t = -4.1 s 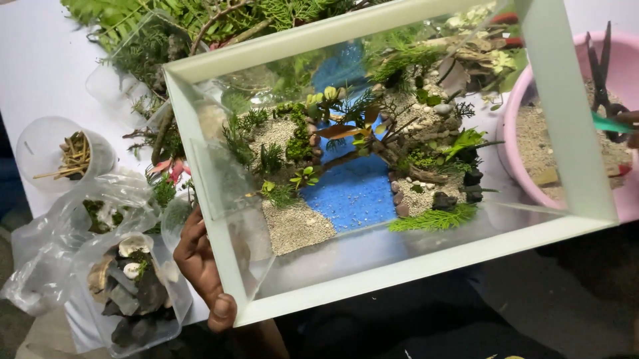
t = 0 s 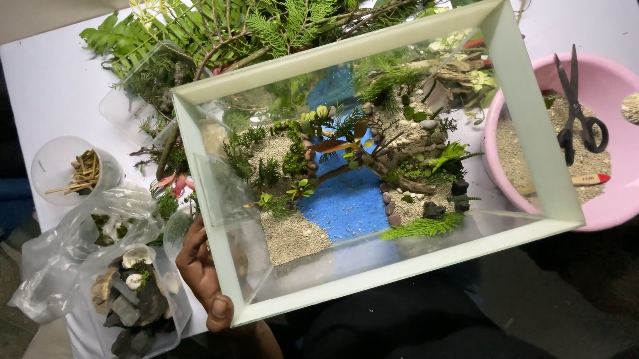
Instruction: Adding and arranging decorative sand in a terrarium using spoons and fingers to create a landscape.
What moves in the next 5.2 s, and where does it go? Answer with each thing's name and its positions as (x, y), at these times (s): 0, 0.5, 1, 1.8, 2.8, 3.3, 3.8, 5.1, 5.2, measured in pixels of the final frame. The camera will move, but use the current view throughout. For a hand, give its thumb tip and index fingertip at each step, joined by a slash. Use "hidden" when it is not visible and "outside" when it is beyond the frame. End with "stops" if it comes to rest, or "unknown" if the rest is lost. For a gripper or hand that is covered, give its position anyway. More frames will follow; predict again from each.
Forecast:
green plastic spoon: hidden hidden (489, 179) (294, 247) (290, 236) (297, 239) (308, 235) (296, 247) (303, 246)
left hand: (222, 298)/(204, 232) (228, 297)/(205, 232) (212, 307)/(210, 231) (190, 312)/(199, 236) (195, 305)/(205, 233) stops

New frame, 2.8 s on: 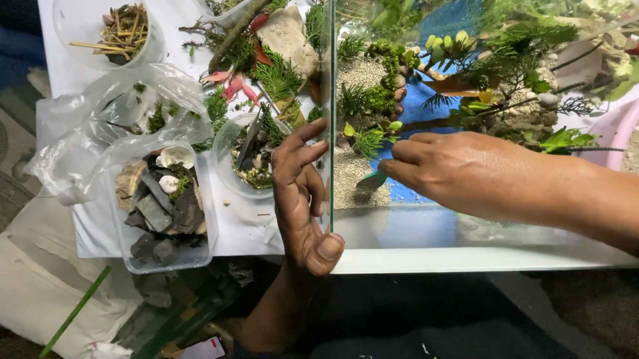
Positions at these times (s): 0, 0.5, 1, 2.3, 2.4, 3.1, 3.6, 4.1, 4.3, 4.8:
green plastic spoon: (375, 181) (378, 187) (380, 185) (367, 194) (373, 195) (376, 191) (381, 181) (369, 177) (360, 179) (362, 177)
right hand: (422, 177)/(401, 177) (426, 181)/(381, 167) (431, 181)/(429, 183) (423, 189)/(377, 177) (427, 184)/(406, 183) (436, 180)/(420, 186) (441, 171)/(425, 174) (413, 176)/(420, 181) (409, 185)/(402, 183) (391, 173)/(399, 184)

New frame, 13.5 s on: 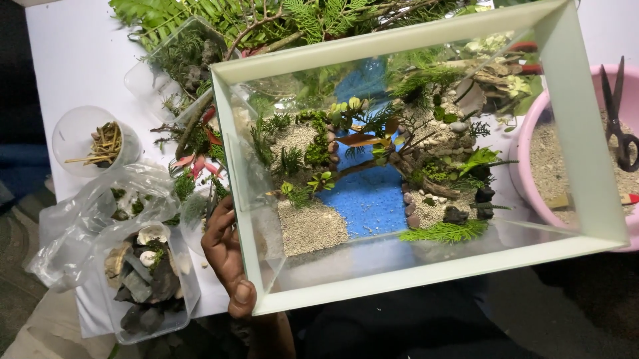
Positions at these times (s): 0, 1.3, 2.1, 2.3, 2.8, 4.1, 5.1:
green plastic spoon: hidden (460, 198) (326, 233) (315, 237) (301, 232) (309, 234) (312, 224)
left hand: (244, 284)/(228, 217) (223, 295)/(231, 219) (217, 296)/(229, 220) (218, 296)/(228, 222) (218, 294)/(228, 220) stops

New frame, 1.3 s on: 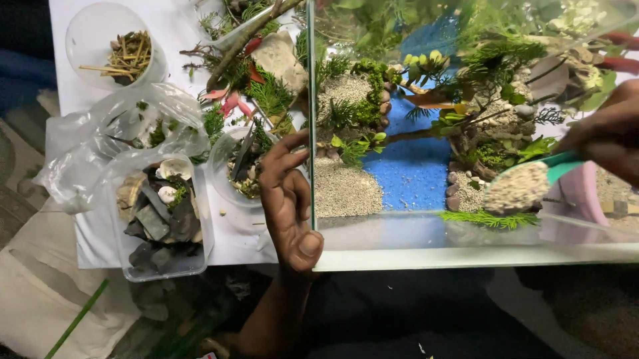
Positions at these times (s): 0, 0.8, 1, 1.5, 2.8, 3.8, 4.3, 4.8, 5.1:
green plastic spoon: (542, 178) (391, 193) (378, 195) (360, 188) (354, 194) (356, 185) (352, 206) (362, 181) (362, 200)
right hand: (568, 146)/(551, 150) (417, 175)/(393, 168) (404, 181)/(378, 177) (405, 182)/(361, 169) (409, 190)/(368, 201) (425, 177)/(363, 182) (409, 195)/(361, 206) (423, 180)/(367, 180) (420, 191)/(369, 198)

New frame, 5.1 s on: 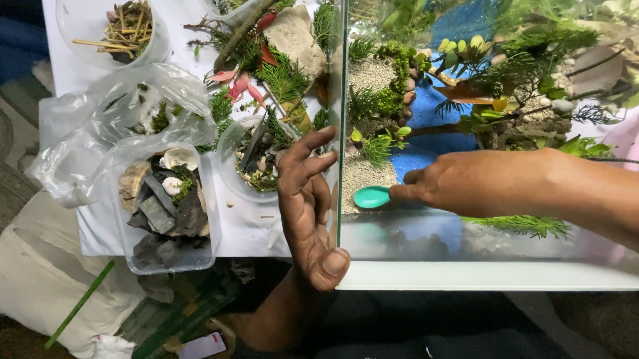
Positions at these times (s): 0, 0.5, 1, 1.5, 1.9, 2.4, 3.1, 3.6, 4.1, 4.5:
green plastic spoon: (378, 196) (381, 177) (374, 178) (362, 194) (362, 174) (359, 171) (366, 199) (369, 169) (369, 199) (367, 170)
right hand: (443, 190)/(385, 195) (454, 177)/(391, 175) (441, 183)/(382, 175) (419, 193)/(382, 200) (414, 189)/(372, 177) (425, 191)/(374, 171) (425, 191)/(375, 196) (432, 180)/(380, 165) (429, 192)/(376, 194) (392, 176)/(378, 172)

